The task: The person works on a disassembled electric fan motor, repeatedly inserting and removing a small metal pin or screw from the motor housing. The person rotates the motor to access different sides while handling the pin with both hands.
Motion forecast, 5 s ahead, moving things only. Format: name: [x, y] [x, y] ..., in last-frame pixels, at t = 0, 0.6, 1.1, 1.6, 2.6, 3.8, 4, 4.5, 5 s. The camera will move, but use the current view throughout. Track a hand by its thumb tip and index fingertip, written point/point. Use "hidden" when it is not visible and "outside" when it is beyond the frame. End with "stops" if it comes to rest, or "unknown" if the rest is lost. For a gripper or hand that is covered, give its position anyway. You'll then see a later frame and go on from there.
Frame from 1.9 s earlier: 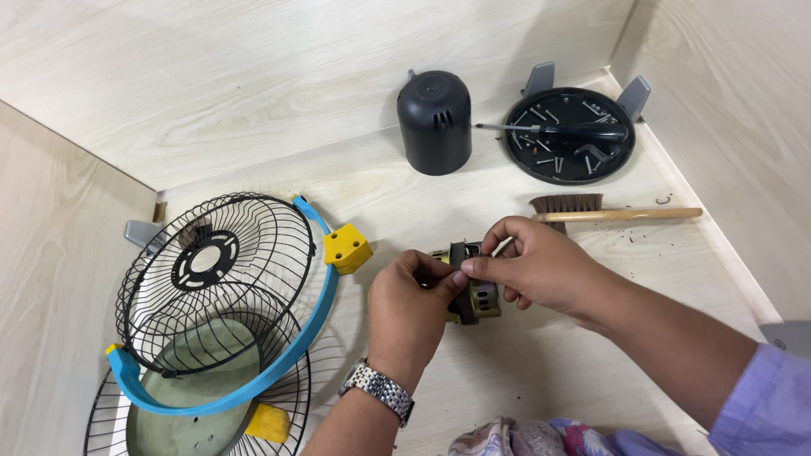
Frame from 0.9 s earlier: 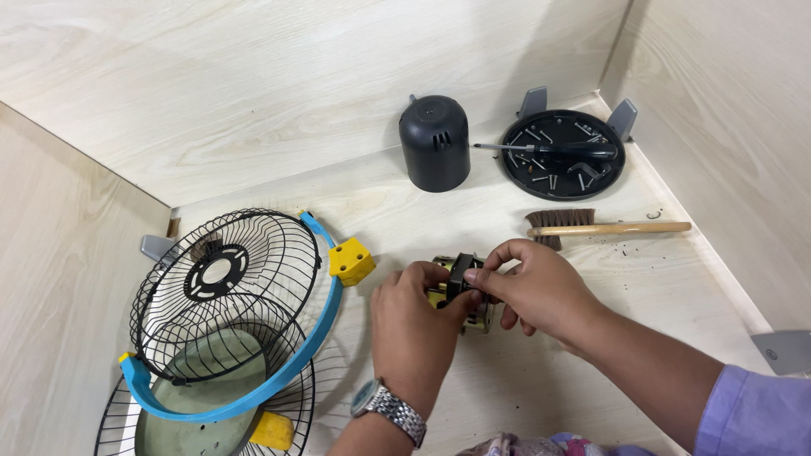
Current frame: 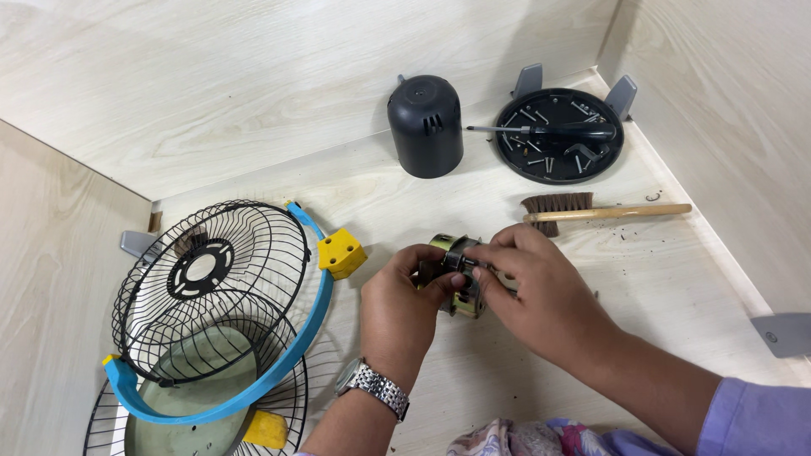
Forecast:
metal fan motor: [460, 276] [463, 273] [461, 273] [460, 274] [444, 268] [485, 187] [484, 188] [468, 202] [467, 216]
small metal screw: [468, 261] [475, 253] [472, 262] [471, 261] [432, 250] hidden hidden hidden hidden
left hand: [459, 277]/[443, 258] [461, 273]/[440, 256] [459, 273]/[442, 258] [460, 272]/[441, 254] [426, 260]/[410, 239] [438, 206]/[423, 181] [429, 198]/[424, 182] [418, 187]/[431, 203] [446, 226]/[409, 207]
right hand: [478, 275]/[467, 252] [484, 275]/[474, 240] [480, 281]/[471, 249] [475, 277]/[471, 250] [488, 254]/[468, 243] [551, 142]/[483, 180] [553, 137]/[484, 179] [537, 166]/[498, 187] [529, 176]/[494, 199]

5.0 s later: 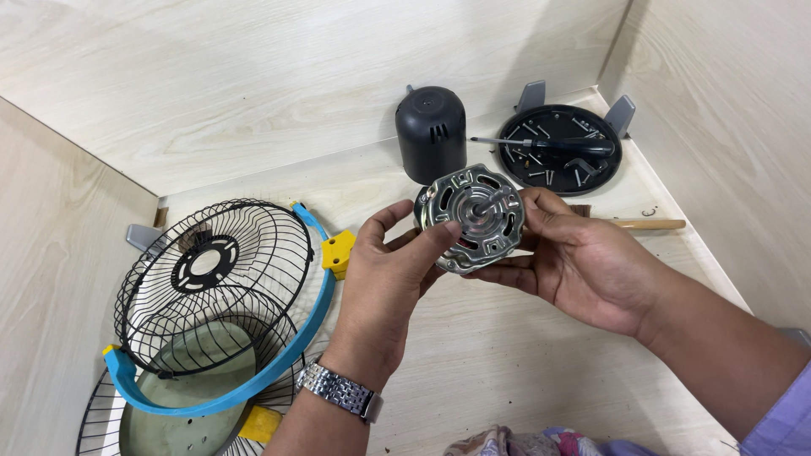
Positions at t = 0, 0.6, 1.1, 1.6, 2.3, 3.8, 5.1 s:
metal fan motor: [470, 220] [459, 227] [442, 250] [438, 275] [440, 276] [444, 275] [447, 277]
left hand: [450, 228]/[415, 211] [397, 199]/[436, 214] [481, 274]/[399, 239] [469, 293]/[421, 262] [464, 293]/[407, 264] [465, 281]/[433, 275] [464, 290]/[439, 276]
right hand: [531, 184]/[497, 205] [509, 203]/[492, 221] [484, 241]/[477, 250] [563, 161]/[554, 155] [544, 153]/[547, 155] [574, 175]/[576, 171] [486, 241]/[473, 217]

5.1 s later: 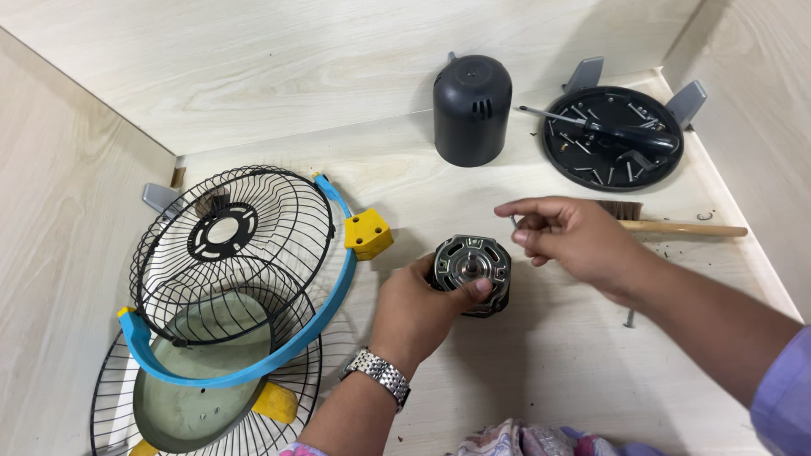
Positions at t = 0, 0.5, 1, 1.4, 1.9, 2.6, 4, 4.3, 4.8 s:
black-handled screwdriver: [603, 129] [603, 129] [603, 129] [603, 129] [603, 129] [603, 129] [597, 105] [595, 112] [597, 112]
small metal screw: [514, 223] [497, 245] [493, 242] [492, 244] [490, 247] hidden hidden hidden hidden
left hand: [490, 288]/[462, 270] [487, 290]/[459, 268] [483, 290]/[458, 268] [484, 292]/[456, 266] [480, 288]/[452, 262] [479, 286]/[447, 257] [480, 285]/[445, 257] stops
right hand: [515, 235]/[502, 207] [508, 250]/[494, 237] [501, 239]/[491, 248] [498, 244]/[488, 253] [519, 244]/[506, 244] [606, 168]/[607, 164] [645, 94]/[636, 84] [615, 106]/[613, 99] [612, 110]/[613, 106]

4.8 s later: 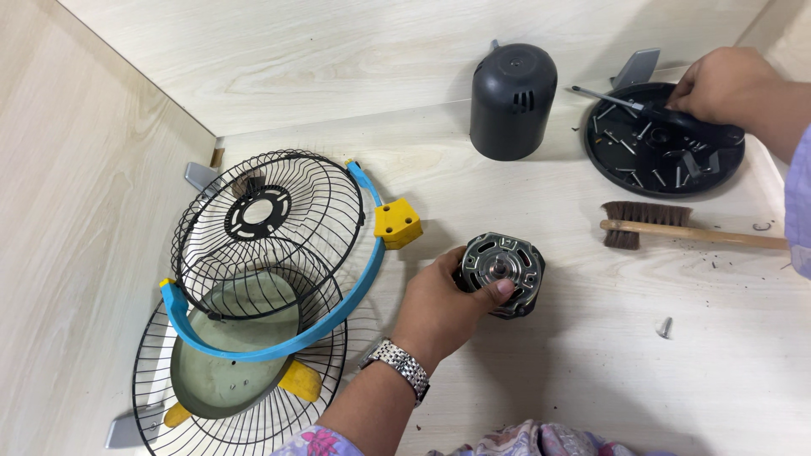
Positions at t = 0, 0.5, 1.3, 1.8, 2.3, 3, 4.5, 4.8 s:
metal fan motor: [501, 272] [507, 281] [509, 271] [523, 251] [521, 271] [528, 295] [527, 296] [537, 299]
small metal screw: hidden hidden hidden [540, 205] [539, 234] [541, 260] [533, 258] [535, 256]
left hand: [512, 287]/[474, 254] [519, 296]/[483, 265] [534, 316]/[499, 237] [528, 270]/[484, 200] [534, 296]/[488, 223] [547, 316]/[498, 268] [534, 273]/[489, 286] [526, 268]/[515, 265]
right hand: [673, 111]/[675, 106] [692, 116]/[697, 110] [562, 256]/[561, 260] [573, 202]/[557, 214] [558, 230]/[552, 247] [559, 256]/[550, 269] stops

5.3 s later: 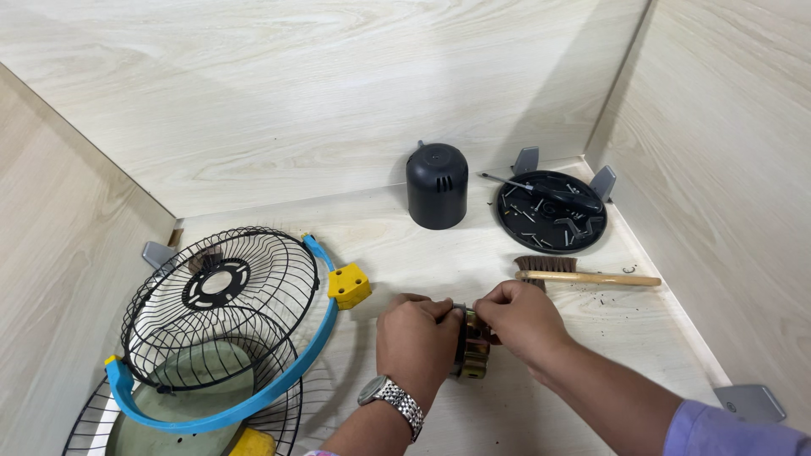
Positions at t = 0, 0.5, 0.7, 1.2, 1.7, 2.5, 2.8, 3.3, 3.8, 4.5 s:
metal fan motor: [469, 342] [469, 340] [471, 342] [470, 314] [470, 314] [475, 318] [477, 322] stops
small metal screw: [463, 307] [461, 305] [462, 305] [462, 281] [465, 282] [467, 288] stops
left hand: [458, 312]/[451, 306] [456, 312]/[448, 305] [458, 313]/[446, 305] [462, 296]/[446, 287] [461, 292]/[447, 284] [460, 297]/[447, 301] [460, 300]/[448, 304] [468, 296]/[451, 306] stops
right hand: [477, 306]/[480, 316] [471, 302]/[480, 309] [471, 299]/[472, 306] [472, 275]/[477, 282] [475, 276]/[481, 283] [474, 276]/[476, 284] [485, 287]/[489, 293] [476, 281]/[485, 289] stops

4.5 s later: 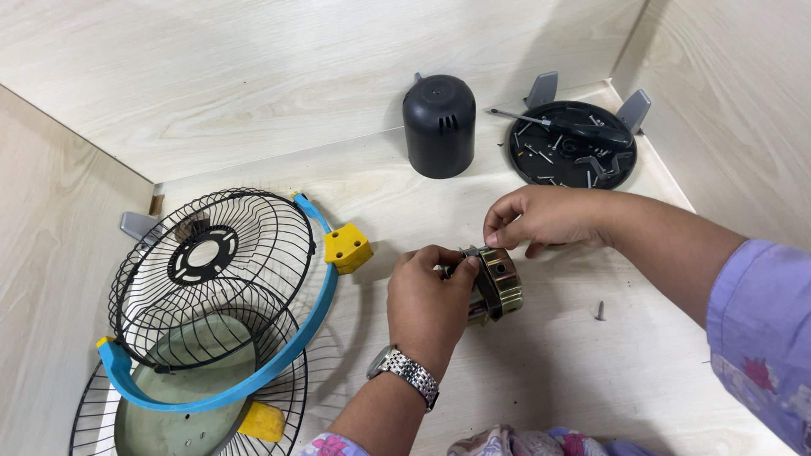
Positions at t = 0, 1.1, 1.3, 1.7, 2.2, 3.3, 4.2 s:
metal fan motor: [492, 285] [491, 286] [491, 284] [492, 284] [491, 285] [488, 294] [478, 268]
left hand: [474, 260]/[459, 269] [474, 259]/[458, 267] [473, 258]/[457, 266] [474, 259]/[458, 268] [475, 258]/[459, 266] [481, 251]/[449, 270] [457, 245]/[452, 264]
right hand: [486, 244]/[492, 251] [492, 249]/[503, 251] [485, 249]/[490, 246] [488, 245]/[486, 250] [492, 240]/[486, 246] [495, 244]/[491, 251] [494, 229]/[486, 235]

